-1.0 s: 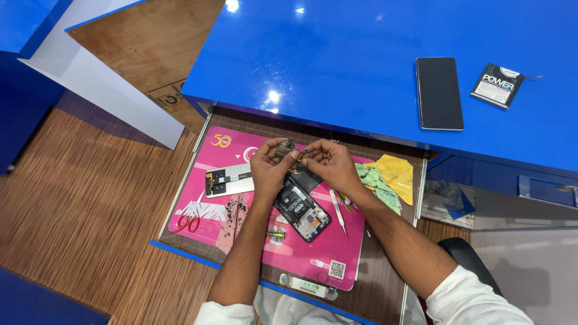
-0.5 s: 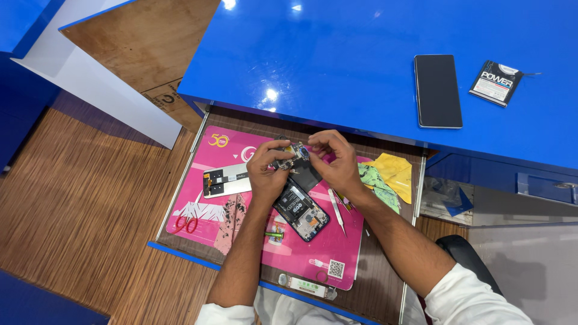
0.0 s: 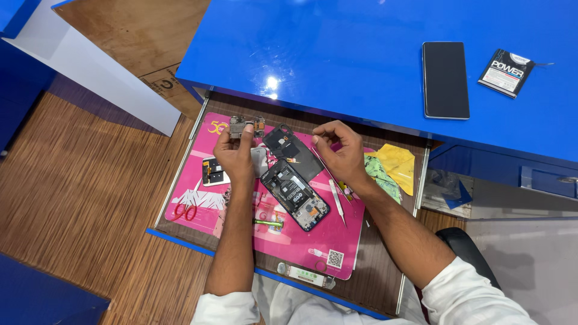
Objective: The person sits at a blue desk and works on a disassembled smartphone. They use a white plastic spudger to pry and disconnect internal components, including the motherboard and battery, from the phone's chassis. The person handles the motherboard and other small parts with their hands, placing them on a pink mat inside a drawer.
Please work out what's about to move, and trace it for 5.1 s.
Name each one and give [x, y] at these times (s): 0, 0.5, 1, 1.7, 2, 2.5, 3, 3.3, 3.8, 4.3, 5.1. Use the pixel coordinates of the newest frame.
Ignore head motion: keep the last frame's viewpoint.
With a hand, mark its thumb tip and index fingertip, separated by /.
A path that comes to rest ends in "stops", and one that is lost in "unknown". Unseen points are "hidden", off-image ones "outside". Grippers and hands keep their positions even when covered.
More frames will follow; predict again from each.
small phone motherboard: [246, 127] [243, 129] [224, 135] [206, 133] [209, 133] [233, 132] [252, 130] [268, 133] [289, 149] [293, 150] [296, 151]
open black phone chassis with battery: [294, 195] [294, 195] [294, 195] [294, 199] [319, 228] [309, 224] [314, 230] stops
left hand: [249, 128]/[247, 128] [242, 124]/[245, 122] [223, 125]/[220, 117] [200, 123]/[195, 114] [203, 123]/[197, 114] [215, 126]/[221, 113] [245, 134]/[239, 112] [262, 136]/[259, 116] [289, 148]/[290, 133] [295, 149]/[297, 148] [297, 153]/[300, 150]
right hand: [315, 137]/[316, 132] [307, 146]/[306, 142] [317, 134]/[317, 131] [294, 218]/[299, 175] [323, 249]/[327, 201] [305, 235]/[309, 197] [285, 179]/[284, 174] [298, 154]/[295, 149] [306, 146]/[304, 141] [303, 152]/[301, 146] [305, 148]/[301, 144]

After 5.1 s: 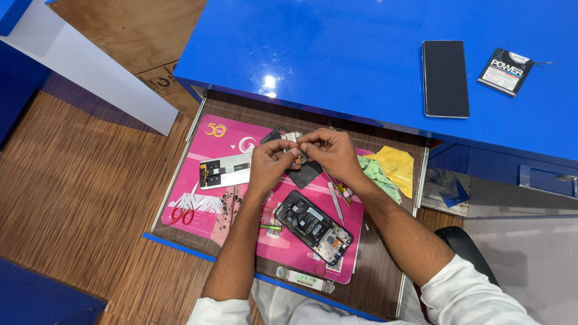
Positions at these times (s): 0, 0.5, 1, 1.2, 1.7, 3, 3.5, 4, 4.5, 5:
left hand: [296, 150]/[298, 147] [296, 149]/[298, 149] [298, 156]/[298, 155] [295, 153]/[297, 149] [282, 152]/[292, 141] [289, 146]/[279, 123] [294, 149]/[285, 126] [296, 149]/[286, 126] [298, 151]/[284, 129] [297, 151]/[284, 133]
right hand: [303, 145]/[299, 141] [302, 148]/[299, 145] [301, 152]/[303, 149] [304, 149]/[305, 146] [314, 136]/[310, 135] [306, 144]/[305, 140] [305, 146]/[308, 128] [305, 147]/[307, 130] [302, 151]/[303, 133] [301, 150]/[303, 134]

